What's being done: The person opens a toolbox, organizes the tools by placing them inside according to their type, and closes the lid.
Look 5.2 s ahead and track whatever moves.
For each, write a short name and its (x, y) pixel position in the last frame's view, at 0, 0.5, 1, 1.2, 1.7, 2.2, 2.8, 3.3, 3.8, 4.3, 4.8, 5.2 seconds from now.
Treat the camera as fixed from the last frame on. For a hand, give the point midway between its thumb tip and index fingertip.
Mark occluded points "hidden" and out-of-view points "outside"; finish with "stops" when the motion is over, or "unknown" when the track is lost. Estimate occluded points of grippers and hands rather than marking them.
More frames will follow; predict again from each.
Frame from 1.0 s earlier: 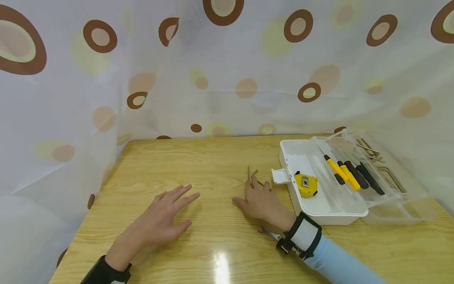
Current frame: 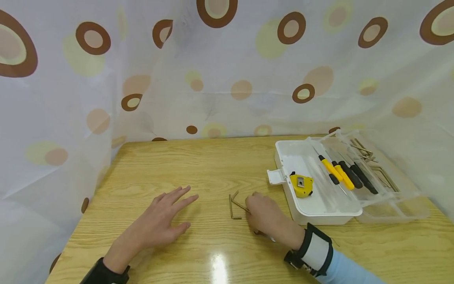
brass hex key: (240, 204) (244, 199) (282, 167) (298, 163) (340, 159) (372, 164) hidden hidden hidden hidden hidden hidden
brass hex key: (231, 209) (231, 209) (231, 209) (231, 209) (231, 209) (231, 209) (231, 209) (231, 209) (231, 209) (230, 207) (243, 233) (244, 223)
left hand: (201, 207) (200, 206) (199, 206) (203, 208) (213, 215) (219, 221) (219, 221) (215, 218) (200, 204) (199, 204) stops
right hand: (256, 210) (264, 205) (296, 179) (312, 176) (352, 172) (382, 171) (386, 168) (349, 170) (274, 196) (240, 222) (258, 230) (255, 221)

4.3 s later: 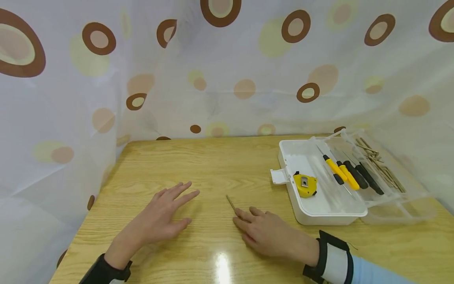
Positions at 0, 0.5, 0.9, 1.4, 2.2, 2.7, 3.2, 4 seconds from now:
brass hex key: (233, 206) (246, 232) (247, 222) (252, 202) (323, 158) (372, 157) hidden hidden
left hand: (202, 203) (201, 204) (199, 203) (194, 203) (224, 215) (234, 227) (238, 227) (201, 195)
right hand: (243, 222) (260, 229) (258, 221) (263, 204) (332, 168) (379, 160) (385, 164) (299, 198)

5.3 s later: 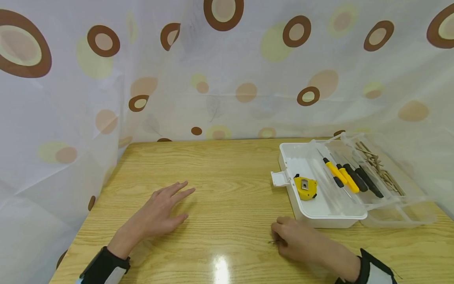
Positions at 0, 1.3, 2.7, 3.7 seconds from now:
small silver wrench: (277, 241) (406, 161) hidden hidden
white toolbox with clear lid: (336, 185) (336, 185) (336, 185) (270, 179)
left hand: (198, 199) (222, 212) (221, 214) (219, 202)
right hand: (281, 239) (404, 159) (422, 168) (338, 169)

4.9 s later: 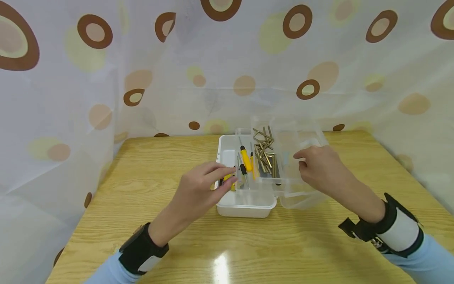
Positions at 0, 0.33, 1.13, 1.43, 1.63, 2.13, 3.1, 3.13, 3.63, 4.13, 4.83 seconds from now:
white toolbox with clear lid: (262, 174) (263, 173) (260, 173) (256, 173) (254, 173) (249, 173) (247, 174) stops
left hand: (241, 177) (265, 176) (251, 183) (231, 175) (214, 174) (219, 178) (204, 165) (204, 165) (210, 158) (222, 159) (224, 161)
right hand: (300, 160) (304, 166) (300, 151) (287, 161) (279, 166) (251, 177) (224, 196) (224, 196) (234, 194) (249, 192) (247, 192)

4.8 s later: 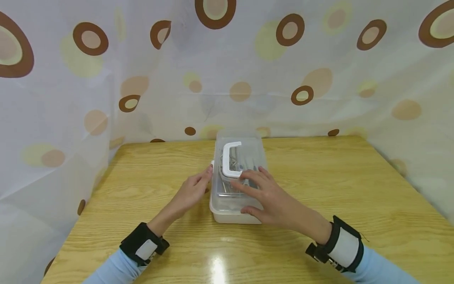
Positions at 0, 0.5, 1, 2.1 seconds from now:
white toolbox with clear lid: (238, 178) (239, 179) (239, 180) (216, 163)
left hand: (219, 166) (223, 168) (222, 169) (178, 162)
right hand: (241, 196) (241, 198) (242, 198) (195, 162)

